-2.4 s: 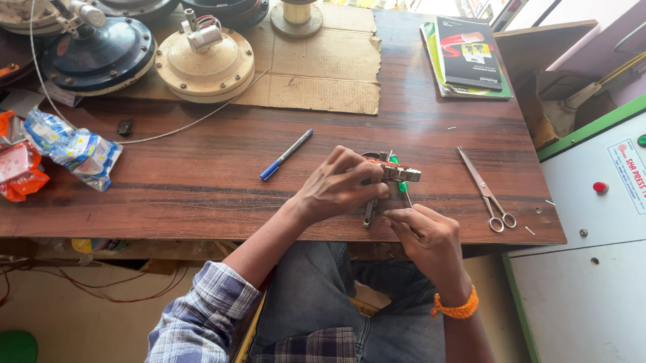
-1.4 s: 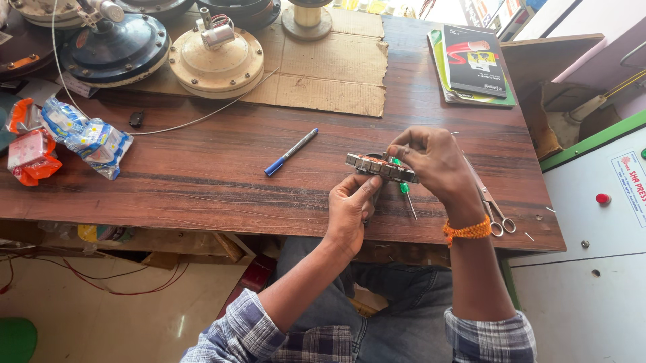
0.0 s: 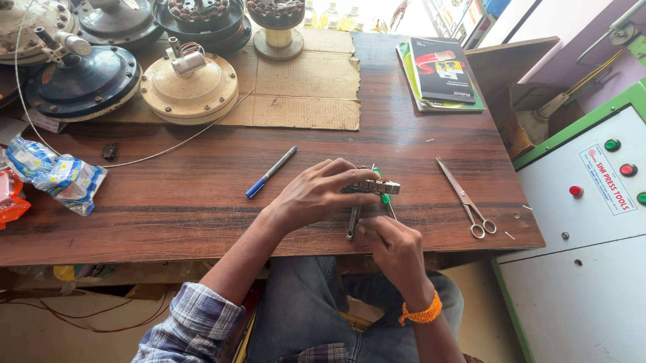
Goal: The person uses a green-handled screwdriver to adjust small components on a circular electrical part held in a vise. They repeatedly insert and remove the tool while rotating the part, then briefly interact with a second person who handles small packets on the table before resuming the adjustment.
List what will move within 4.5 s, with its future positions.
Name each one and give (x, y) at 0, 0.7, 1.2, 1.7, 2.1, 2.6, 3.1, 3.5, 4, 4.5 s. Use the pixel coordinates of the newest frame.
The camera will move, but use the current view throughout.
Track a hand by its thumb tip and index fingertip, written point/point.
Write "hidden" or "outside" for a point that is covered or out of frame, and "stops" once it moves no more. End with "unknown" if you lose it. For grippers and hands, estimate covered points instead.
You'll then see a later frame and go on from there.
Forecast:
circular stator with copper windings: (367, 185) (347, 183) (360, 186) (362, 187) (363, 185) (356, 181) (349, 181) (363, 186) (360, 187) (360, 181)
left hand: (353, 203)/(378, 198) (348, 199)/(342, 198) (364, 204)/(363, 182) (363, 201)/(367, 156) (360, 196)/(366, 170) (360, 202)/(351, 199) (350, 194)/(348, 199) (362, 203)/(372, 164) (358, 198)/(369, 161) (357, 209)/(356, 203)
right hand: (365, 227)/(362, 220) (364, 172)/(369, 170) (378, 166)/(380, 164) (385, 194)/(385, 192) (359, 210)/(360, 203) (377, 224)/(378, 218) (360, 163)/(361, 160) (389, 174)/(390, 174) (374, 208)/(373, 203) (369, 236)/(369, 232)

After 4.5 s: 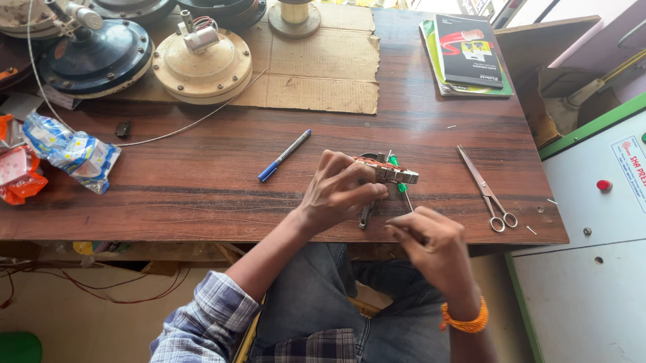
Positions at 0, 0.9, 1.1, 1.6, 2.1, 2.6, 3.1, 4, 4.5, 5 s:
circular stator with copper windings: (384, 170) (380, 170) (387, 176) (388, 177) (381, 175) (371, 169) (378, 172) (379, 178) (379, 175) (366, 169)
left hand: (379, 200)/(379, 193) (385, 190)/(378, 175) (384, 191)/(404, 142) (382, 188)/(394, 164) (370, 194)/(389, 190) (375, 186)/(370, 192) (383, 187)/(374, 170) (369, 191)/(399, 183) (374, 208)/(394, 193) (378, 194)/(370, 191)
right hand: (390, 227)/(391, 223) (400, 152)/(401, 150) (420, 158)/(421, 155) (406, 196)/(405, 189) (380, 219)/(383, 214) (385, 159)/(389, 155) (402, 159)/(403, 156) (369, 213)/(370, 208) (380, 237)/(382, 235) (389, 178)/(392, 174)

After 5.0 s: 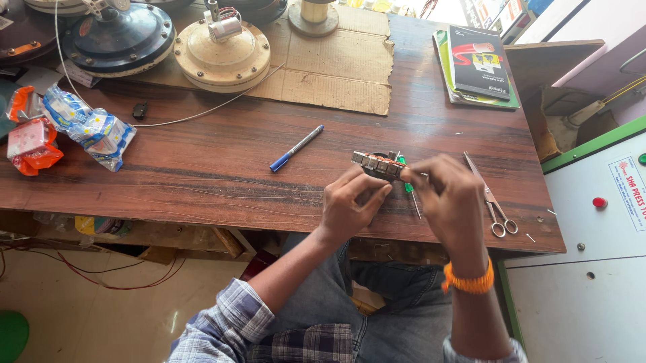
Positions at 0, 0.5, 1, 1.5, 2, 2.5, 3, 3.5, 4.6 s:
circular stator with copper windings: (383, 165) (388, 168) (402, 176) (403, 176) (392, 169) (386, 167) (399, 175) (402, 176) (398, 170)
left hand: (392, 191)/(385, 187) (387, 181)/(385, 184) (399, 192)/(426, 139) (393, 191)/(422, 159) (397, 196)/(391, 190) (386, 180)/(384, 185) (396, 188)/(430, 149) (396, 187)/(433, 158) (402, 191)/(406, 168)
right hand: (405, 175)/(409, 171) (407, 148)/(408, 146) (438, 173)/(439, 173) (398, 200)/(401, 195) (412, 219)/(417, 212) (402, 152)/(404, 149) (429, 171)/(430, 170) (405, 195)/(406, 191) (420, 159)/(421, 158)

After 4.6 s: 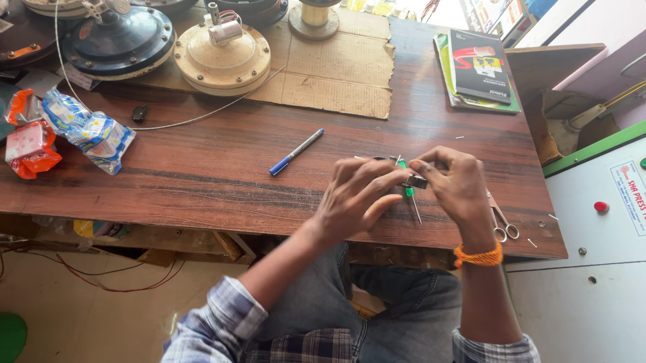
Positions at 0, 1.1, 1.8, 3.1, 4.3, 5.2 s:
left hand: (397, 195)/(401, 173) (387, 198)/(394, 192) (386, 188)/(381, 181) (392, 187)/(403, 170) (379, 204)/(390, 201) (383, 188)/(379, 194)
right hand: (416, 163)/(418, 162) (399, 232)/(400, 226) (399, 157)/(399, 155) (402, 202)/(399, 194) (401, 225)/(399, 211) (403, 160)/(405, 158)

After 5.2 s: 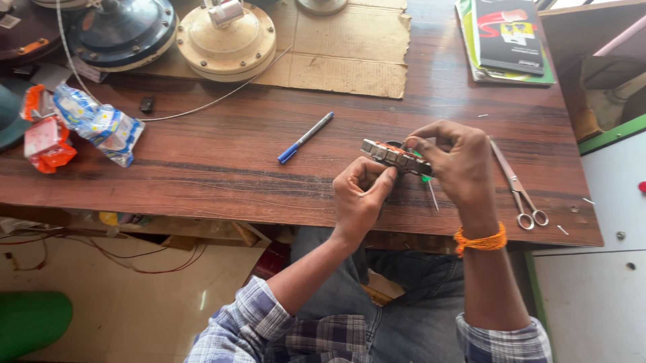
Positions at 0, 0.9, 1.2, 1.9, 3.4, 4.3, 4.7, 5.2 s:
circular stator with copper windings: (397, 157) (411, 166) (408, 164) (415, 161) (417, 164) (423, 161) (421, 167) (438, 165)
green-handled screwdriver: (427, 179) (427, 179) (427, 179) (427, 179) (427, 179) (427, 179) (427, 179) (475, 175)
left hand: (392, 171)/(387, 177) (399, 180)/(423, 138) (409, 176)/(419, 152) (394, 192)/(415, 183) (409, 179)/(427, 151) (409, 198)/(421, 142) (408, 196)/(416, 151) (426, 207)/(430, 142)
right hand: (413, 140)/(415, 138) (443, 150)/(443, 149) (435, 172)/(434, 165) (407, 214)/(408, 209) (429, 185)/(429, 178) (448, 266)/(470, 237) (447, 192)/(451, 170) (475, 197)/(482, 180)

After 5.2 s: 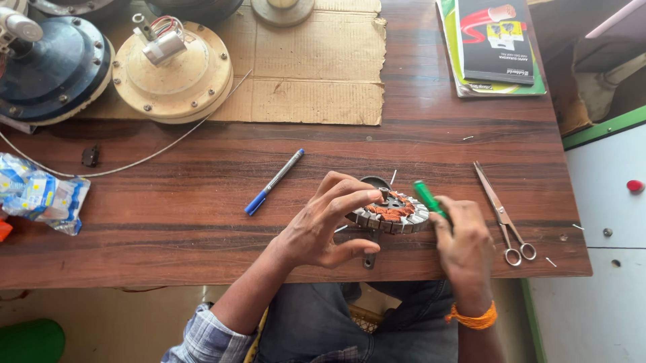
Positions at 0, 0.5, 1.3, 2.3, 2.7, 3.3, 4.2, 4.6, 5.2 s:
green-handled screwdriver: (434, 207) (494, 221) (444, 202) (445, 251) (431, 253) (428, 232) (365, 275) (378, 328) (360, 313)
left hand: (380, 252)/(377, 191) (383, 244)/(390, 192) (383, 249)/(380, 180) (379, 251)/(375, 179) (378, 250)/(379, 176) (378, 235)/(398, 206) (382, 229)/(395, 197) (380, 220)/(399, 204) (382, 225)/(398, 202)
right hand: (441, 214)/(449, 196) (490, 250)/(494, 234) (440, 217)/(473, 195) (426, 239)/(447, 235) (418, 234)/(437, 230) (415, 217)/(428, 203) (405, 216)/(414, 204) (407, 241)/(424, 237) (399, 228)/(407, 223)

